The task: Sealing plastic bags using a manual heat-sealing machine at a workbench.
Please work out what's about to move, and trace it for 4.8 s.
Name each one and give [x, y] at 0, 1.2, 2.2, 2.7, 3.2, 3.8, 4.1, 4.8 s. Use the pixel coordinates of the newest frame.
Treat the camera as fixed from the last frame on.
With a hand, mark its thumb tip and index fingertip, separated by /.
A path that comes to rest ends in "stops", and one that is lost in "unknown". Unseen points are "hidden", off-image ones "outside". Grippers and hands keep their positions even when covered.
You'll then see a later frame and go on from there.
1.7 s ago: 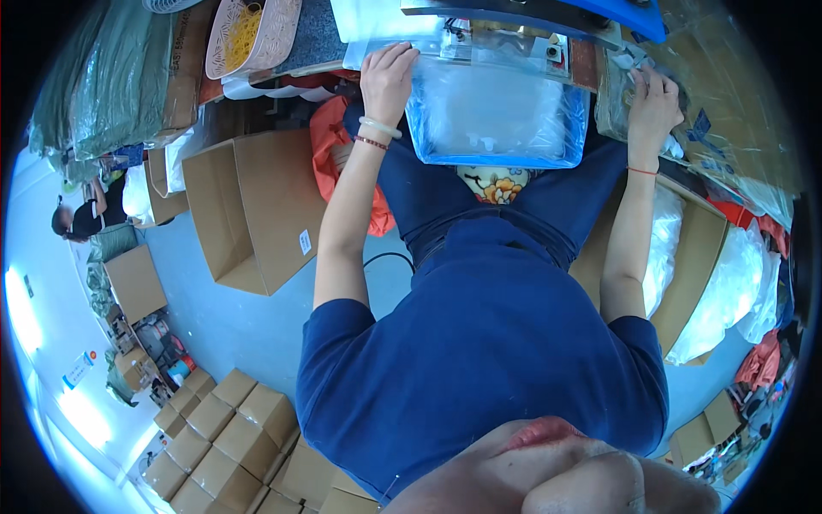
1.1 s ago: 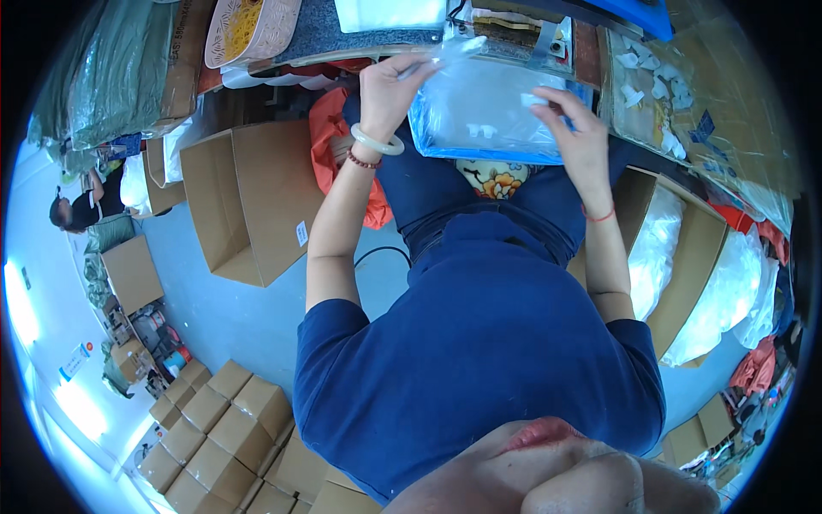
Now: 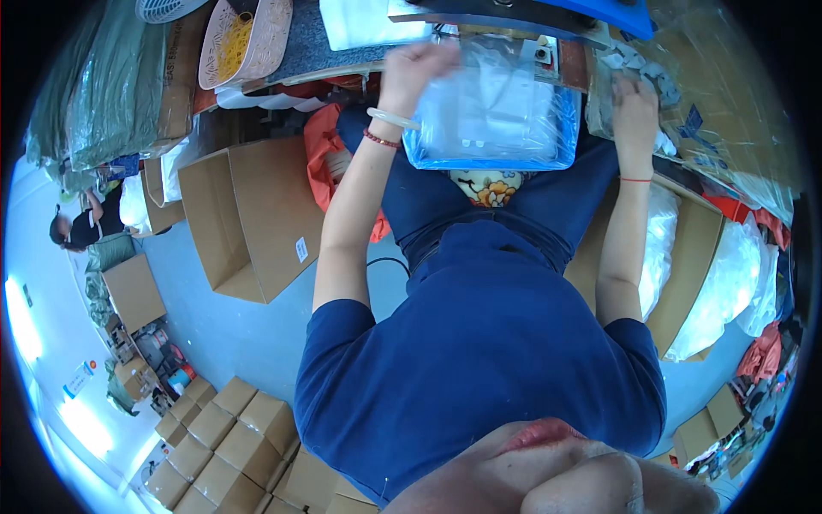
clear plastic pouch: hidden hidden [458, 82] [496, 71] [491, 66] hidden hidden hidden
white plastic spout: hidden hidden [505, 74] [497, 31] hidden hidden hidden hidden
clear plastic pouch: hidden hidden hidden hidden [387, 35] [376, 61] [442, 76] [492, 81]
white plastic spout: hidden hidden hidden hidden hidden [632, 66] [557, 99] [500, 40]
left hand: [448, 45]/[448, 42] [486, 62]/[499, 65] [450, 95]/[446, 87] [483, 65]/[494, 69] [417, 63]/[409, 38] [397, 63]/[397, 55] [429, 85]/[428, 75] [480, 76]/[494, 78]
right hand: [615, 85]/[616, 71] [585, 60]/[584, 40] [513, 92]/[511, 67] [596, 60]/[603, 45] [621, 69]/[628, 54] [636, 72]/[636, 55] [567, 102]/[569, 81] [581, 66]/[583, 55]

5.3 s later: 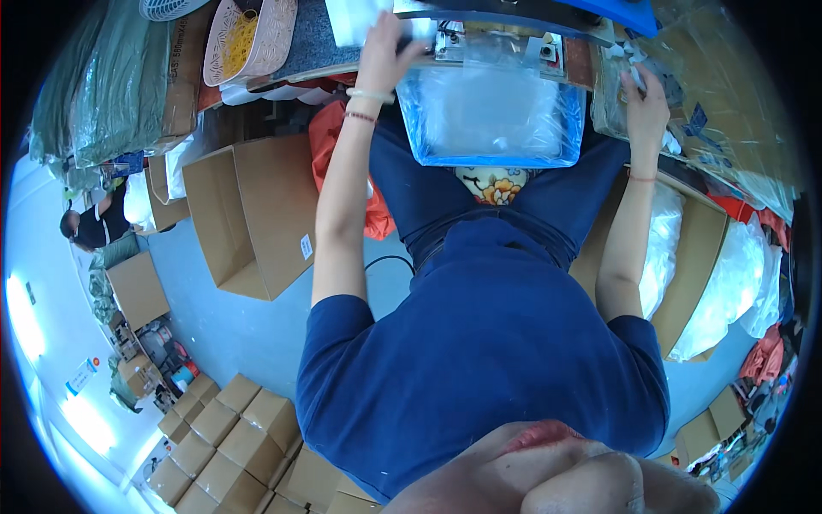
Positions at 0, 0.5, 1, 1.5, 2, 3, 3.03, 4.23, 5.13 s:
clear plastic pouch: hidden [459, 75] [499, 101] [498, 61] [498, 61] hidden hidden hidden hidden
white plastic spout: [635, 77] [522, 81] [522, 67] hidden hidden hidden hidden hidden hidden
clear plastic pouch: hidden hidden hidden hidden [402, 60] [458, 67] [464, 69] [495, 65] hidden
white plastic spout: hidden hidden hidden hidden [530, 96] [518, 75] [521, 68] hidden hidden
clear plastic pouch: hidden hidden hidden hidden hidden hidden hidden [399, 34] [497, 106]
white plastic spout: hidden hidden hidden hidden hidden hidden hidden [626, 79] [516, 70]
left hand: [425, 42]/[409, 18] [444, 85]/[440, 76] [491, 99]/[501, 101] [460, 57]/[456, 58] [405, 71]/[402, 63] [441, 77]/[437, 66] [449, 80]/[445, 70] [419, 54]/[413, 34] [486, 105]/[496, 109]
right hand: [627, 75]/[640, 66] [518, 99]/[521, 72] [524, 77]/[524, 58] [613, 59]/[617, 49] [537, 99]/[537, 79] [513, 103]/[516, 79] [517, 94]/[521, 69] [621, 77]/[626, 61] [517, 79]/[517, 62]

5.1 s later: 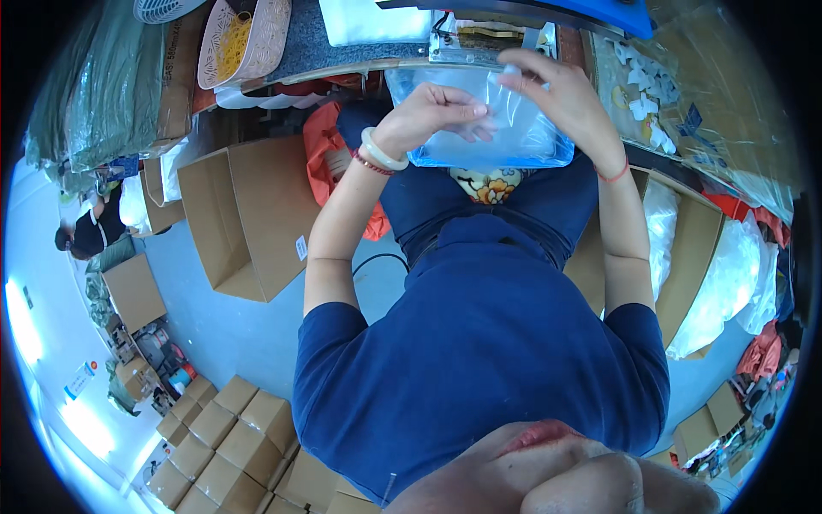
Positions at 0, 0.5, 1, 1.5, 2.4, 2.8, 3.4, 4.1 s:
clear plastic pouch: [491, 108] [492, 64] [492, 64] hidden hidden hidden hidden hidden
clear plastic pouch: hidden hidden [394, 62] [490, 102] [492, 62] [492, 62] hidden hidden
white plastic spout: hidden hidden [578, 90] [512, 84] [502, 51] [497, 38] hidden hidden
clear plastic pouch: hidden hidden hidden hidden [391, 50] [411, 64] [494, 119] [491, 64]
white plastic spout: hidden hidden hidden hidden [612, 63] [581, 76] [516, 78] hidden
left hand: [480, 107]/[489, 110] [433, 39]/[423, 29] [403, 74]/[399, 65] [471, 106]/[476, 102] [412, 63]/[408, 40] [411, 76]/[407, 67] [482, 115]/[491, 118] [408, 60]/[405, 38]
right hand: [510, 80]/[510, 63] [612, 73]/[621, 66] [569, 93]/[573, 83] [514, 92]/[510, 73] [609, 71]/[615, 54] [578, 87]/[581, 69] [513, 86]/[507, 70] [619, 74]/[623, 62]

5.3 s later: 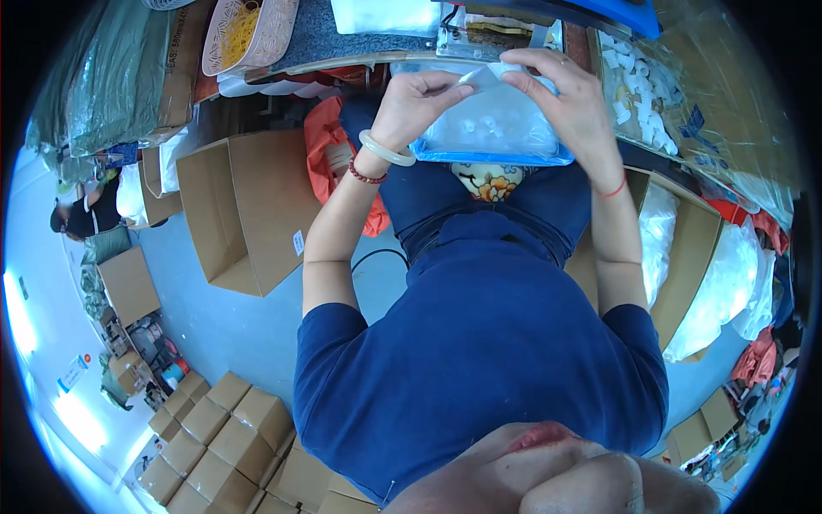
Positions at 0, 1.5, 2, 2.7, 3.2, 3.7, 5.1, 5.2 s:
clear plastic pouch: hidden [466, 76] [504, 62] [498, 57] hidden hidden hidden hidden
white plastic spout: hidden [511, 65] [504, 26] hidden hidden hidden hidden hidden
clear plastic pouch: hidden hidden hidden [390, 46] [477, 89] [500, 64] hidden hidden
white plastic spout: hidden hidden hidden [589, 75] [509, 69] hidden hidden hidden
left hand: [467, 95]/[468, 88] [457, 86]/[455, 77] [488, 57]/[500, 56] [401, 60]/[400, 51] [466, 94]/[468, 91] [487, 54]/[497, 56] [483, 108]/[489, 104] [487, 107]/[495, 107]
right hand: [523, 73]/[522, 52] [517, 85]/[516, 62] [615, 82]/[614, 73] [585, 84]/[592, 67] [511, 78]/[509, 56] [615, 49]/[618, 43] [520, 83]/[516, 67] [522, 76]/[516, 60]

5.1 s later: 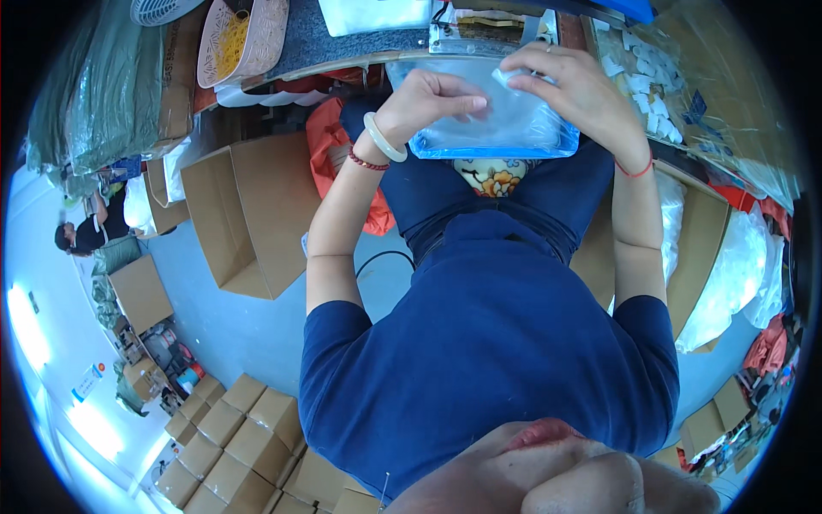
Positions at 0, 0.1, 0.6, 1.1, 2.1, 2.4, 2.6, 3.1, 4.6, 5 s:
clear plastic pouch: [485, 103] [494, 103] [489, 52] [489, 52] hidden hidden hidden hidden hidden hidden
clear plastic pouch: hidden hidden hidden [388, 51] [465, 68] [497, 105] [493, 96] [492, 100] hidden hidden
white plastic spout: hidden hidden hidden [562, 73] [506, 50] [509, 74] [524, 54] [512, 77] hidden hidden
clear plastic pouch: hidden hidden hidden hidden hidden hidden hidden hidden [450, 68] [495, 104]
left hand: [479, 104]/[485, 100] [482, 103]/[491, 102] [456, 40]/[454, 35] [401, 64]/[397, 57] [459, 79]/[460, 70] [482, 105]/[490, 107] [485, 93]/[492, 94] [486, 100]/[491, 98] [449, 80]/[441, 72] [487, 99]/[494, 101]
right hand: [513, 76]/[509, 60] [515, 69]/[509, 53] [613, 71]/[607, 49] [559, 83]/[558, 60] [515, 65]/[514, 44] [509, 80]/[507, 64] [525, 65]/[524, 51] [518, 80]/[512, 63] [528, 84]/[529, 62] [521, 66]/[518, 50]

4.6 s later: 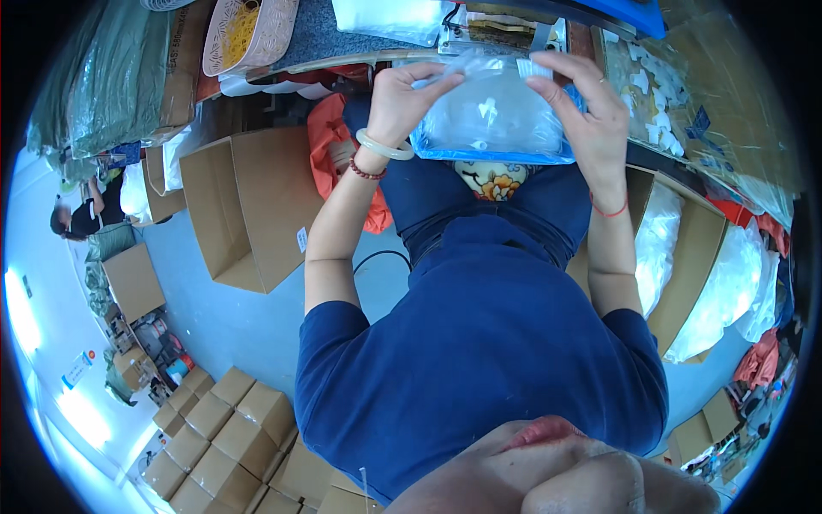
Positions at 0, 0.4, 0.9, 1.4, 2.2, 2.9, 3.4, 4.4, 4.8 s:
clear plastic pouch: [460, 69] [503, 108] [503, 53] [503, 53] hidden hidden hidden hidden hidden
clear plastic pouch: hidden hidden hidden [435, 58] [507, 71] [504, 67] [504, 67] hidden hidden
white plastic spout: hidden hidden [626, 80] [519, 92] [514, 31] [509, 26] [505, 22] hidden hidden
clear plastic pouch: hidden hidden hidden hidden hidden [403, 40] [464, 75] [499, 58] [499, 58]
white plastic spout: hidden hidden hidden hidden hidden [637, 81] [506, 63] [507, 36] [507, 27]
clear plastic pouch: hidden hidden hidden hidden hidden hidden hidden [402, 28] [433, 57]
white plastic spout: hidden hidden hidden hidden hidden hidden hidden [626, 64] [528, 92]
left hand: [457, 82]/[449, 73] [494, 102]/[500, 105] [434, 41]/[424, 21] [430, 73]/[423, 65] [493, 65]/[507, 66] [418, 57]/[417, 37] [462, 88]/[458, 80] [425, 40]/[416, 18] [423, 68]/[420, 58]
right hand: [536, 91]/[539, 68] [530, 72]/[527, 56] [619, 81]/[625, 69] [513, 95]/[515, 80] [573, 55]/[575, 39] [629, 78]/[637, 68] [515, 79]/[517, 54] [627, 71]/[629, 60] [543, 99]/[543, 81]

